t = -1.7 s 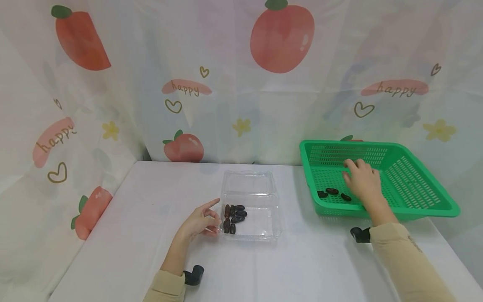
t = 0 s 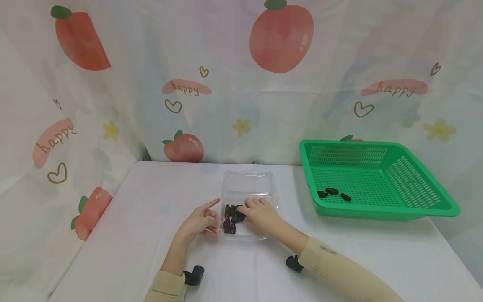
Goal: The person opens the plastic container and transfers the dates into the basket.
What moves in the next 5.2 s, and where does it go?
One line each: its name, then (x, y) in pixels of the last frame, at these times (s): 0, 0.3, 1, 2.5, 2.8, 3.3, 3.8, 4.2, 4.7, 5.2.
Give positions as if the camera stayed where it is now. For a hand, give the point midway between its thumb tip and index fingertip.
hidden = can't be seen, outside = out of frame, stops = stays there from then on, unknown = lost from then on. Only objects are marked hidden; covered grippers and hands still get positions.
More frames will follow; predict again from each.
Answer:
dark brown date: (238, 218) (237, 218) (238, 220) (258, 190) (273, 182) (299, 174) (322, 170) (336, 171) (343, 175) (344, 180)
right hand: (251, 214) (249, 216) (249, 220) (271, 191) (286, 184) (311, 177) (333, 174) (346, 174) (352, 175) (353, 180)

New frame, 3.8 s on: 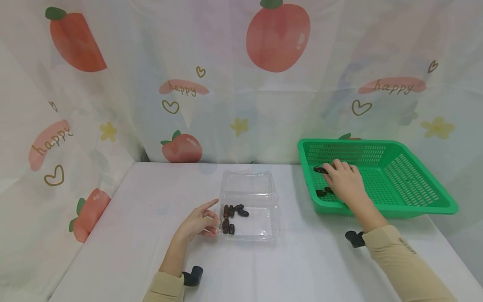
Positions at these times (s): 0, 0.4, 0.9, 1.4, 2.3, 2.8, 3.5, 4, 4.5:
dark brown date: (320, 169) (334, 170) (341, 174) (342, 179) (346, 190) stops
right hand: (331, 173) (344, 172) (351, 174) (352, 178) (353, 176) (340, 165) (288, 181) (260, 203) (248, 219)

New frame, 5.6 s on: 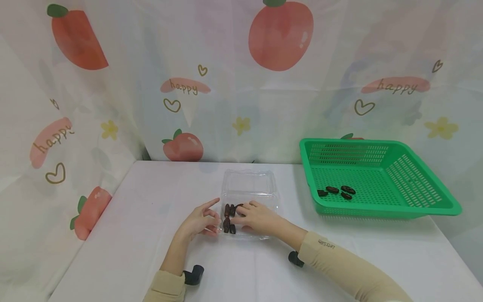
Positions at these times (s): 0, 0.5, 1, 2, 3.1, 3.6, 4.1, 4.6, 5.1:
dark brown date: (232, 229) (235, 232) (233, 231) (234, 229) (270, 182) (299, 168) (313, 163) (317, 166) (317, 174)
right hand: (245, 225) (247, 230) (244, 230) (244, 227) (283, 183) (311, 170) (324, 166) (328, 169) (326, 174)

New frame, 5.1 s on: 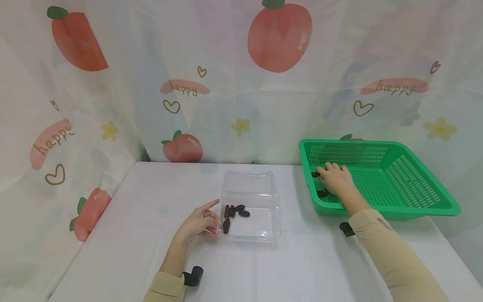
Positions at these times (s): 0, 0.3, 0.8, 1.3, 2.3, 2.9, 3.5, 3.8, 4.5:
dark brown date: (316, 174) (317, 179) (319, 184) stops
right hand: (325, 175) (325, 178) (325, 179) (328, 168) (288, 178) (262, 202) (255, 210) stops

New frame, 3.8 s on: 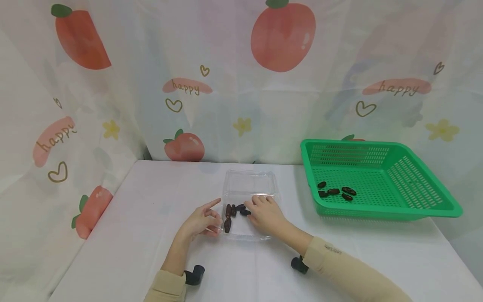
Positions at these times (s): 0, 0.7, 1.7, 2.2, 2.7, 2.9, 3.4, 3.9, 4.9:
dark brown date: (245, 212) (245, 213) (242, 209) (243, 204) (262, 189) (275, 183) (305, 170) (330, 165) (338, 172)
right hand: (255, 211) (258, 212) (254, 210) (255, 204) (276, 191) (288, 185) (316, 174) (340, 169) (347, 172)

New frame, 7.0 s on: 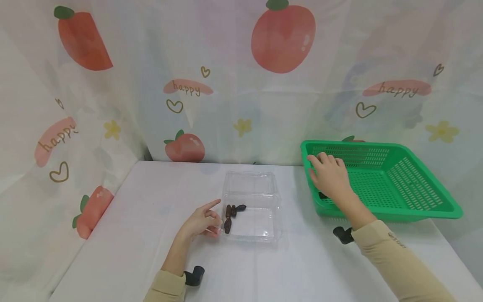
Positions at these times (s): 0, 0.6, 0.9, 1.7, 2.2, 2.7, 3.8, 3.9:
dark brown date: (228, 226) (228, 226) (228, 226) (228, 226) (228, 226) (231, 228) (233, 217) (234, 215)
right hand: (316, 165) (269, 194) (256, 206) (244, 219) (242, 221) (243, 224) (245, 216) (246, 214)

